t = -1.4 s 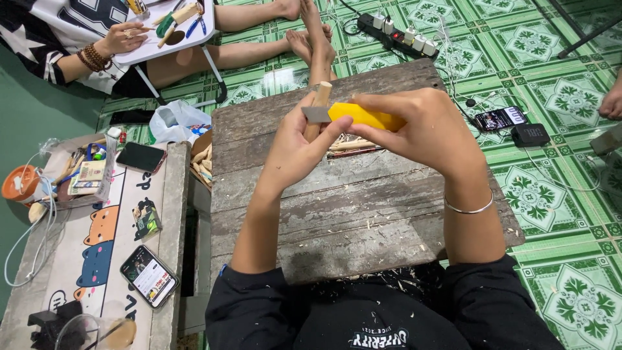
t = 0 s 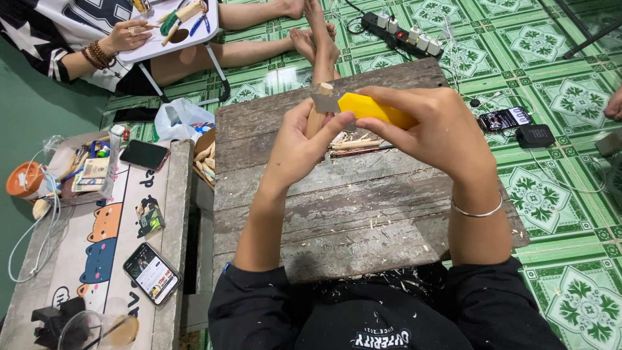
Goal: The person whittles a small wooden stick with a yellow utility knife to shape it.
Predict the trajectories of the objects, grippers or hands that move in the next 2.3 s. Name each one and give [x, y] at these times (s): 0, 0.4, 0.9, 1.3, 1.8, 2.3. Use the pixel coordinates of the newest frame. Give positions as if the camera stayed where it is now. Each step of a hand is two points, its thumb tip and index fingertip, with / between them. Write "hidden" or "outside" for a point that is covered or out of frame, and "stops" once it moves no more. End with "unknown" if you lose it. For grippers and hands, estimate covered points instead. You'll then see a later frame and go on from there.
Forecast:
yellow utility knife: [366, 108] [371, 101] [393, 97] [375, 112] [371, 110] [364, 108]
left hand: [347, 119]/[343, 119] [335, 108]/[337, 122] [313, 104]/[317, 94] [322, 110]/[326, 86] [342, 128]/[344, 91] [333, 112]/[336, 86]
right hand: [362, 122]/[367, 89] [366, 115]/[372, 81] [384, 111]/[395, 80] [370, 124]/[373, 91] [366, 123]/[368, 90] [360, 122]/[365, 88]

